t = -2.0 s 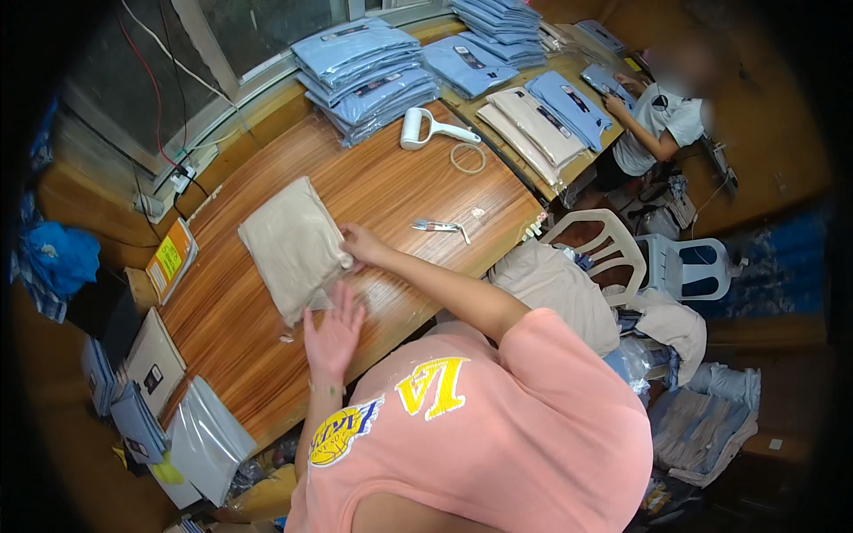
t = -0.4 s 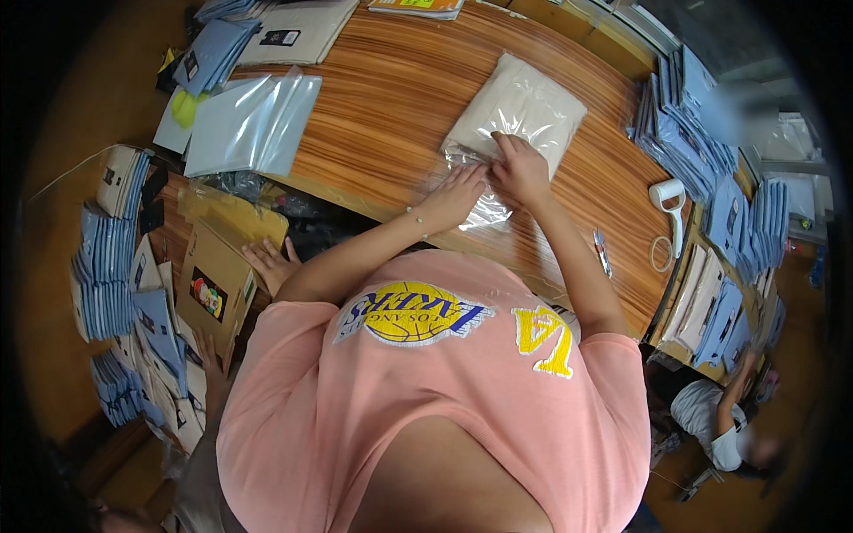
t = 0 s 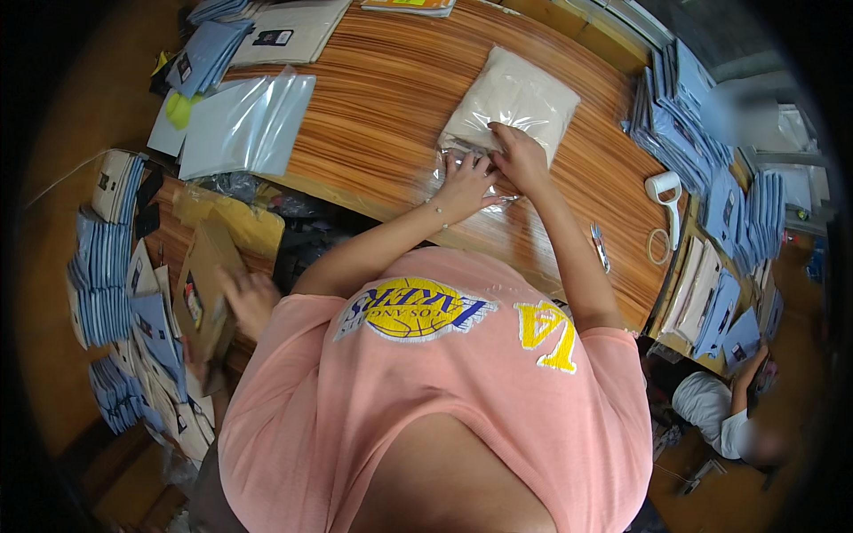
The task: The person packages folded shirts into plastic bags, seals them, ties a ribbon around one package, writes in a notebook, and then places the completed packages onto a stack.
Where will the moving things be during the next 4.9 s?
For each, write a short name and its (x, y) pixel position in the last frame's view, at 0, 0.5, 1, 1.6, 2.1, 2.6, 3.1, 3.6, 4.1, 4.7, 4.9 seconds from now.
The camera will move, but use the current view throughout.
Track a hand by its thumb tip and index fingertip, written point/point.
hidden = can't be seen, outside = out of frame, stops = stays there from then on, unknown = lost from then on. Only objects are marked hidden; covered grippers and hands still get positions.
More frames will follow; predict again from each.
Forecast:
left hand: (497, 201)/(494, 172) (454, 215)/(454, 195) (429, 171)/(433, 166) (424, 179)/(431, 175) (420, 155)/(431, 145) (423, 152)/(432, 145) (426, 160)/(435, 150) (437, 147)/(434, 146) (449, 111)/(443, 119) (455, 114)/(446, 108) (456, 118)/(448, 108)
right hand: (496, 151)/(494, 125) (491, 165)/(491, 142) (428, 190)/(425, 181) (500, 312)/(501, 312) (538, 222)/(540, 210) (529, 212)/(530, 204) (523, 213)/(526, 205) (534, 184)/(536, 192) (548, 157)/(544, 159) (542, 153)/(540, 164) (542, 154)/(547, 159)

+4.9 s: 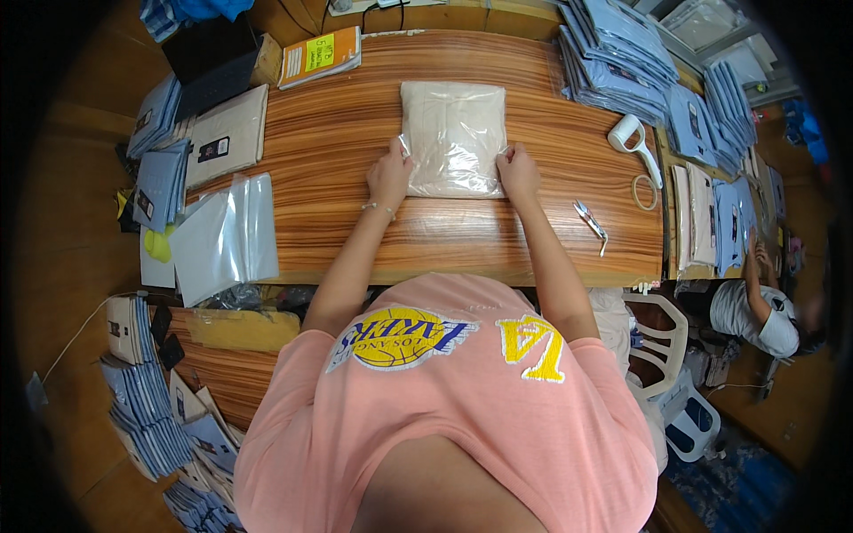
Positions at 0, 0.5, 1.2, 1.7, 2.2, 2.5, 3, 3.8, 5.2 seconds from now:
beige shirt in clear plastic bag: (454, 140) (453, 139) (457, 118) (479, 87) (457, 147) (457, 140) (455, 137) (453, 140) (443, 223)
left hand: (410, 158)/(398, 152) (405, 162)/(406, 149) (419, 164)/(414, 138) (423, 86)/(413, 63) (446, 94)/(434, 79) (449, 97)/(442, 85) (449, 94)/(443, 82) (445, 101)/(435, 83) (375, 188)/(399, 189)
right hand: (502, 156)/(508, 158) (501, 159)/(504, 151) (498, 170)/(500, 151) (540, 80)/(540, 66) (466, 88)/(471, 76) (458, 93)/(464, 82) (454, 92)/(459, 83) (454, 109)/(460, 91) (507, 191)/(481, 185)

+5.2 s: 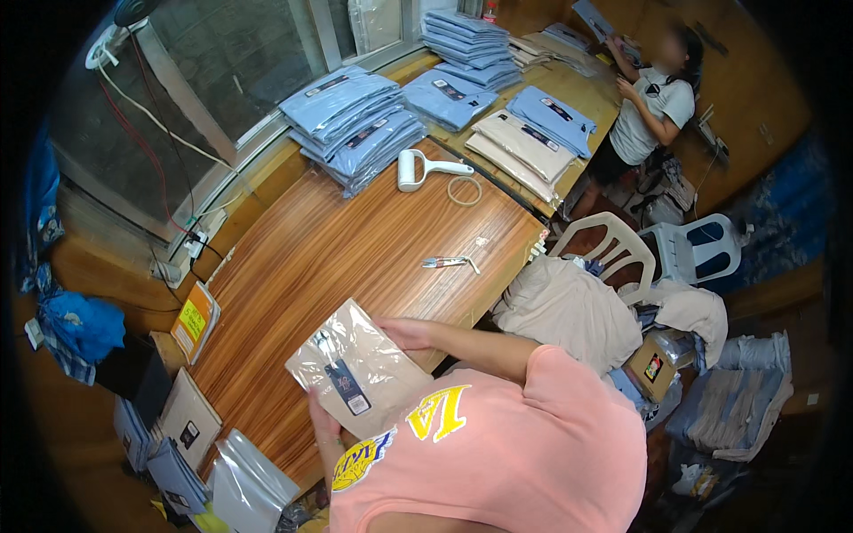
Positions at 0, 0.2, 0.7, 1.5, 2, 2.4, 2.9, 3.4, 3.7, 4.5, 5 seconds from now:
beige shirt in clear plastic bag: (360, 366) (341, 353) (318, 335) (297, 364) (301, 365) (332, 359) (335, 353) (334, 356) (334, 354) (340, 359) (339, 344)
left hand: (301, 385)/(318, 370) (291, 377)/(305, 362) (258, 359)/(263, 339) (254, 401)/(227, 382) (256, 401)/(227, 383) (298, 370)/(275, 368) (336, 350)/(316, 336) (335, 353)/(316, 338) (331, 351)/(314, 336) (381, 357)/(353, 345) (257, 455)/(239, 469)
right hand: (371, 309)/(354, 321) (357, 310)/(342, 303) (360, 264)/(344, 268) (344, 278)/(328, 279) (350, 279)/(333, 280) (348, 302)/(341, 282) unknown

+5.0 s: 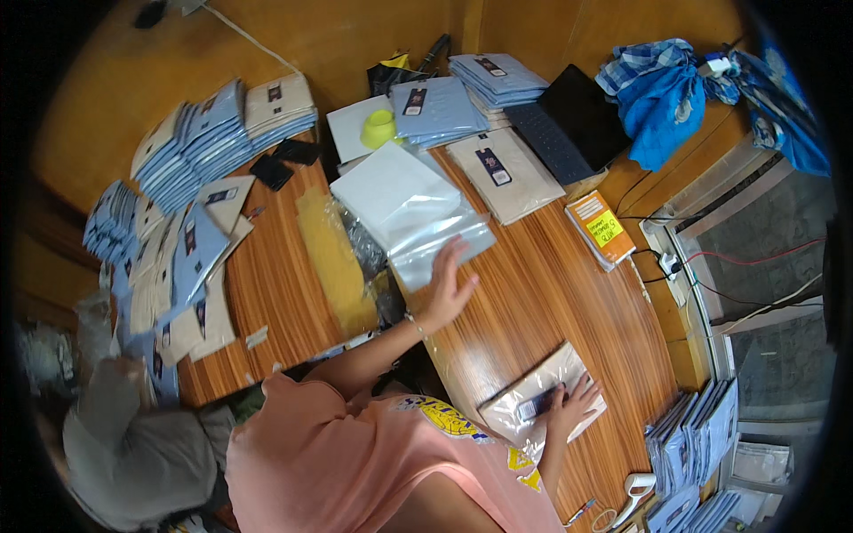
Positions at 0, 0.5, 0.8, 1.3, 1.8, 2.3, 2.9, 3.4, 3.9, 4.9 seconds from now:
stack of bagged blue shirts: (497, 76) (497, 76) (497, 76) (488, 74) (504, 84) (480, 63) (401, 195) (407, 206) (405, 213) (405, 213)
stack of bagged beige shirts: (490, 113) (490, 113) (490, 113) (490, 113) (490, 113) (490, 113) (490, 113) (490, 113) (480, 84) (499, 98)
left hand: (477, 278)/(467, 245) (476, 137)/(480, 124) (476, 144)/(481, 129) (476, 58)/(474, 73) (487, 67)/(488, 72) (455, 54)/(457, 54) (365, 186)/(378, 187) (379, 198)/(352, 193) (482, 78)/(475, 83) (486, 94)/(465, 104)
right hand: (563, 387)/(587, 374) (563, 356)/(588, 345) (536, 302)/(556, 289) (531, 297)/(552, 284) (530, 303)/(552, 292) (530, 300)/(552, 288) (534, 295)/(555, 284) (530, 291)/(552, 281) (526, 297)/(548, 284) (532, 306)/(553, 295)

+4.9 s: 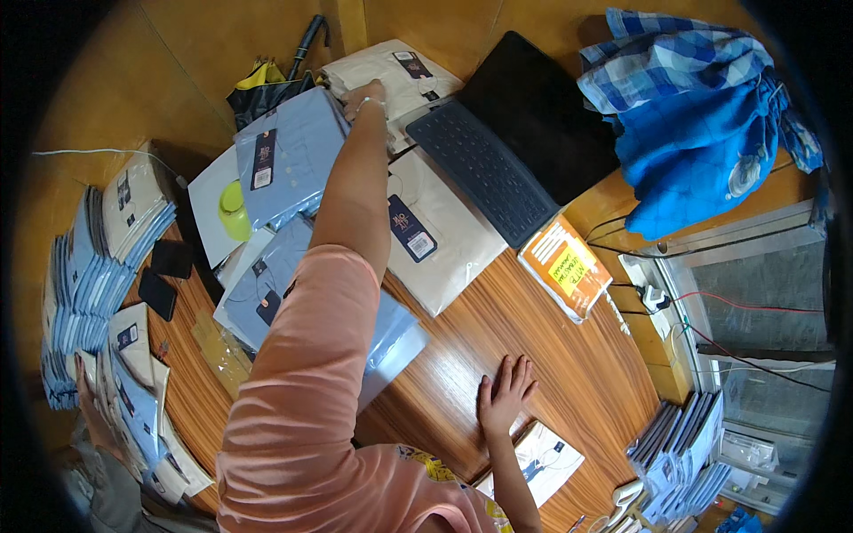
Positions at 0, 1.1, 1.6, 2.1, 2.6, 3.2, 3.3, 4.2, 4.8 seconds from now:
beige shirt in clear plastic bag: (533, 469) (533, 469) (533, 469) (533, 469) (533, 469) (533, 469) (523, 470) (545, 496) (592, 526)
stack of bagged beige shirts: (393, 83) (383, 74) (380, 76) (379, 77) (349, 34) (379, 242) (430, 346) (520, 462) (614, 383)
tied bundle of bagged beige shirts: hidden (396, 101) (388, 107) (387, 107) (377, 74) (436, 354) (462, 428) (488, 495) outside
left hand: (373, 81)/(349, 101) (384, 47)/(357, 64) (375, 52)/(371, 65) (371, 58)/(362, 64) (311, 28)/(307, 27) (245, 245)/(279, 205) (316, 329)/(346, 286) (517, 463)/(491, 427) (580, 397)/(573, 372)

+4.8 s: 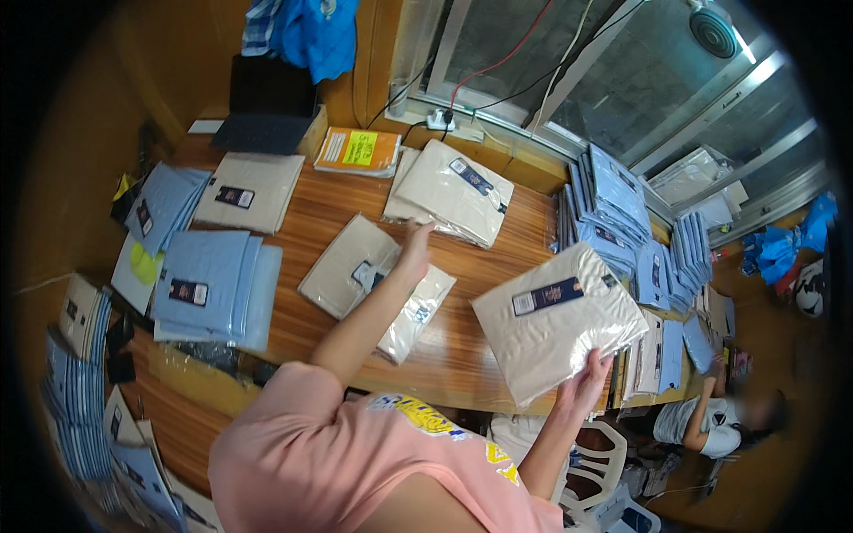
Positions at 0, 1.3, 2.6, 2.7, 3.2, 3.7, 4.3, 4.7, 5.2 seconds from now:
beige shirt in clear plastic bag: (560, 321) (449, 335) (453, 336) (453, 336) (453, 336) (469, 335) (558, 386) (566, 385) (430, 281)
stack of bagged beige shirts: (450, 192) (457, 220) stops
tied bundle of bagged beige shirts: (375, 286) (375, 286) (375, 286) (375, 286) (375, 286) (375, 286) (451, 335) stops
white ribbon: (373, 277) (444, 342) (515, 349) (435, 319) (385, 320) (355, 310) stops
left hand: (434, 223)/(422, 217) (442, 348)/(445, 336) (431, 316)/(431, 318) (419, 308)/(420, 310) (355, 300)/(358, 297) (407, 313)/(398, 291) (417, 322)/(409, 304) (407, 307)/(406, 296) (380, 265)/(396, 269)
right hand: (591, 345)/(606, 331) (482, 312)/(484, 297) (541, 348)/(535, 347) (514, 349)/(511, 345) (506, 336)/(513, 331) (507, 344)/(509, 355) (593, 373)/(597, 360) (605, 367)/(608, 355) (514, 283)/(503, 272)

